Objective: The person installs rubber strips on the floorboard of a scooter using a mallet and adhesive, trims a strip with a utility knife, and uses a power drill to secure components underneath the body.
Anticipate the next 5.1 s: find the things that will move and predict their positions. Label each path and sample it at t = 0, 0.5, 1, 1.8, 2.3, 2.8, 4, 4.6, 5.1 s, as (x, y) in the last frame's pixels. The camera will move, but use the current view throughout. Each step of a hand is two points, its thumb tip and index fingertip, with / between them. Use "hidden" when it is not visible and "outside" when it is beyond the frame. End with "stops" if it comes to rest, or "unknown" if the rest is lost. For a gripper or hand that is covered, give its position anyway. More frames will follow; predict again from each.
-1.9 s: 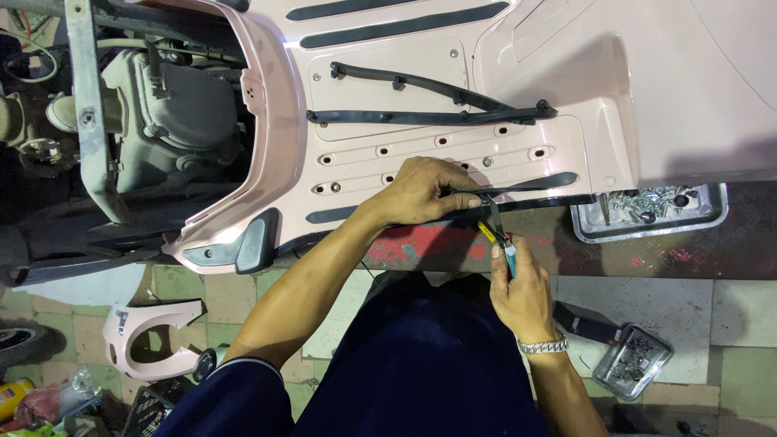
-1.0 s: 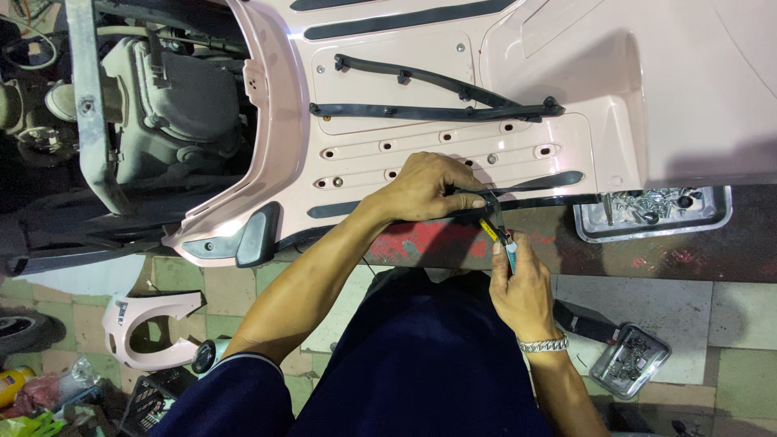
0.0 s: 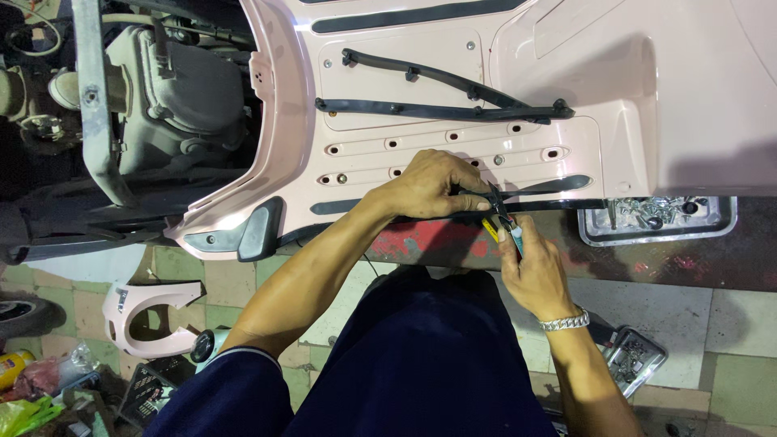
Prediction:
teal and red utility knife: (515, 234) (517, 237) (522, 231) (526, 214) (551, 262) (524, 226) stops
rubber mallet with yellow handle: (490, 228) (490, 228) (490, 228) (490, 228) (490, 228) (490, 228) (487, 223) (556, 258) (518, 213)
left hand: (485, 211)/(490, 198) (485, 214)/(489, 196) (483, 217)/(490, 199) (483, 217)/(492, 195) (481, 207)/(496, 187) (485, 209)/(491, 198) (482, 241)/(490, 198) (474, 229)/(482, 202) (444, 217)/(441, 204)
right hand: (500, 234)/(511, 227) (498, 221)/(495, 223) (499, 211)/(496, 216) (506, 214)/(516, 217) (535, 270)/(544, 266) (523, 237)/(527, 226) (486, 248)/(487, 218) (558, 281)/(549, 287) (527, 227)/(537, 237)

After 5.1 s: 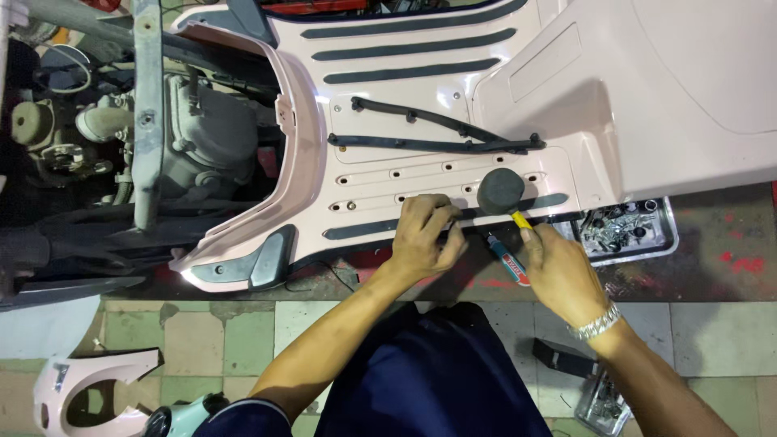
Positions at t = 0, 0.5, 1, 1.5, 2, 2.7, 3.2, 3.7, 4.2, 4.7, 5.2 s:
rubber mallet with yellow handle: (518, 218) (525, 226) (491, 224) (440, 222) (434, 224) (427, 229) (459, 232) (427, 227) (386, 224) (376, 232) (349, 238)
left hand: (457, 224)/(455, 211) (434, 205)/(438, 198) (372, 228)/(368, 214) (331, 230)/(328, 217) (327, 236)/(326, 224) (327, 240)/(325, 225) (327, 239)/(324, 226) (314, 244)/(319, 232) (315, 250)/(330, 231) (321, 251)/(318, 242) (259, 243)/(255, 239)
right hand: (527, 231)/(534, 241) (519, 240)/(527, 245) (495, 247)/(499, 241) (451, 234)/(461, 247) (433, 238)/(441, 245) (425, 244)/(434, 238) (458, 247)/(465, 239) (432, 237)/(447, 240) (392, 234)/(412, 240) (386, 239)/(404, 241) (358, 242)/(374, 242)

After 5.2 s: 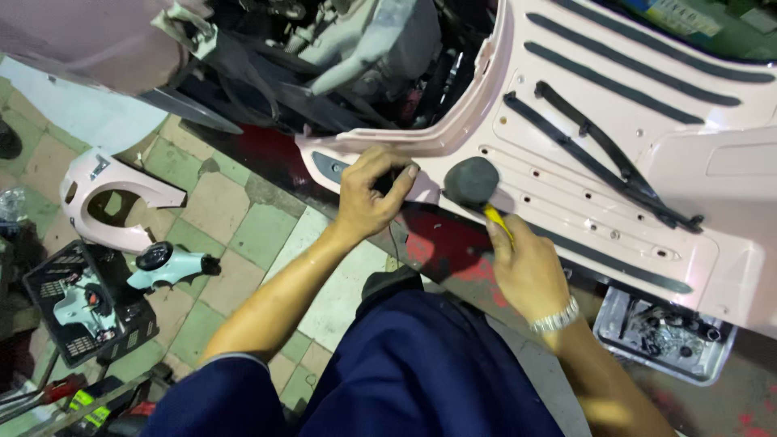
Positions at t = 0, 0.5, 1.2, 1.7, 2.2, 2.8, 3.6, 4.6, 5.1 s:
rubber mallet with yellow handle: (492, 214) (497, 211) (524, 239) (582, 194) (611, 43) (618, 65) stops
black rubber strip with pegs: (595, 166) (595, 166) (595, 166) (595, 166) (595, 166) (603, 169) (574, 198) (583, 276) (577, 206)
left hand: (414, 171)/(410, 165) (414, 164)/(411, 162) (419, 172)/(418, 167) (497, 170)/(509, 136) (549, 140)/(571, 88) (523, 154)/(540, 133) (619, 220)/(643, 198) (611, 291)/(631, 280) (640, 220)/(653, 215)
right hand: (496, 222)/(504, 229) (487, 217)/(498, 220) (524, 252)/(533, 247) (593, 209)/(611, 202) (623, 58)/(636, 46) (686, 267)/(703, 256) (695, 249)/(705, 240) (682, 274)/(710, 261) (706, 266)/(721, 253)

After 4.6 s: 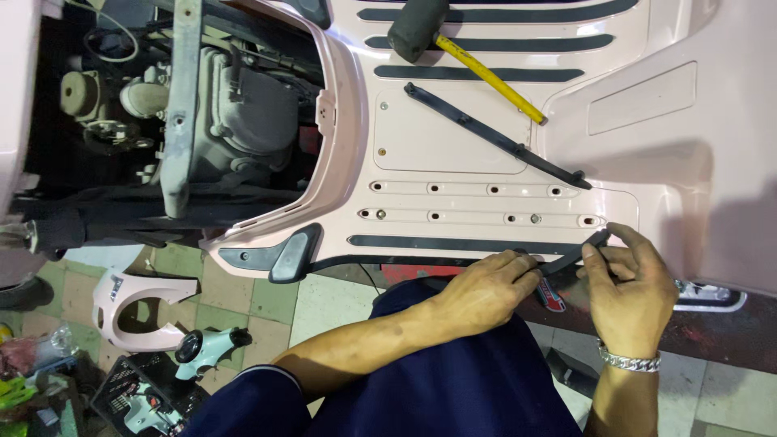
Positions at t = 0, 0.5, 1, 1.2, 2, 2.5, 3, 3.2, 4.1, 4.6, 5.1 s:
black rubber strip with pegs: (516, 267) (485, 205) (472, 221) (475, 216) (474, 221) (478, 228) (481, 219) (484, 220) (475, 224) stops
left hand: (519, 291)/(536, 272) (515, 214)/(528, 205) (572, 224)/(580, 204) (577, 224)/(575, 214) (559, 239)/(580, 228) (540, 238)/(543, 224) (499, 226)/(506, 215) (498, 233)/(514, 220) (489, 242)/(505, 230) (485, 249)/(497, 234) (510, 265)/(525, 220)
right hand: (585, 248)/(609, 226) (603, 234)/(614, 216) (613, 239)/(628, 224) (612, 246)/(631, 232) (586, 257)/(603, 220) (574, 249)/(586, 244) (532, 231)/(530, 218) (543, 229)/(528, 223) (543, 237)/(525, 228) (531, 253)/(523, 241) (553, 246)/(544, 216)

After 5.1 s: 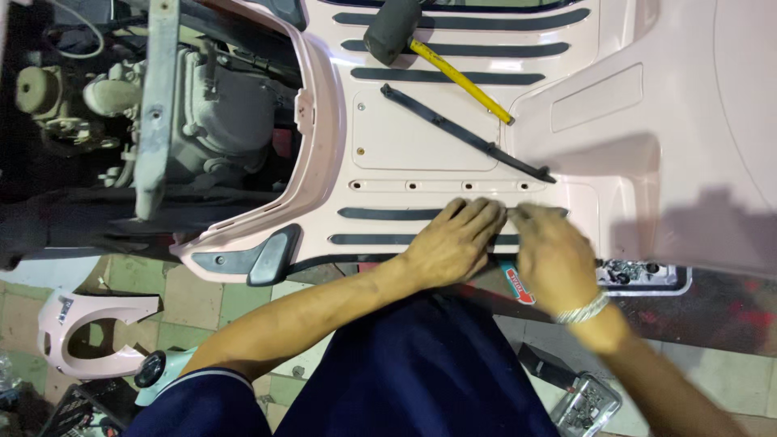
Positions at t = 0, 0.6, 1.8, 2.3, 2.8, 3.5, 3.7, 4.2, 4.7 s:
left hand: (487, 256)/(500, 213) (486, 258)/(484, 224) (385, 234)/(405, 219) (388, 251)/(396, 227) (324, 228)/(336, 209) (331, 235)/(330, 224) (335, 234)/(330, 225) (330, 227)/(328, 209) (332, 235)/(326, 219)
right hand: (526, 236)/(516, 208) (480, 191)/(468, 181) (430, 229)/(414, 221) (420, 237)/(413, 226) (388, 220)/(379, 196) (360, 234)/(348, 219) (357, 235)/(360, 231) (351, 219)/(339, 211) (345, 218)/(339, 203)

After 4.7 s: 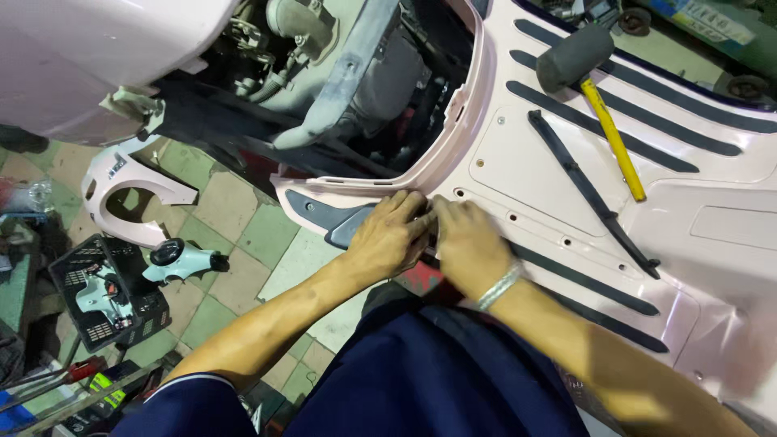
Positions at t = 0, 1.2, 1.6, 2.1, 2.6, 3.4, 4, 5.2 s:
rubber mallet with yellow handle: (597, 104) (484, 244) (503, 252) (548, 291) (583, 300) (523, 260) (581, 308) (551, 303)
left hand: (430, 235)/(432, 218) (390, 218)/(389, 194) (397, 221)/(398, 201) (459, 259)/(474, 229) (481, 261)/(494, 233) (441, 223)/(452, 206) (489, 264)/(506, 239) (511, 252)/(515, 246)
right hand: (447, 223)/(446, 206) (467, 254)/(477, 258) (502, 275)/(502, 281) (549, 303)/(552, 308) (573, 316)/(571, 313) (519, 283)/(523, 282) (584, 329)/(591, 327) (552, 314)/(553, 312)

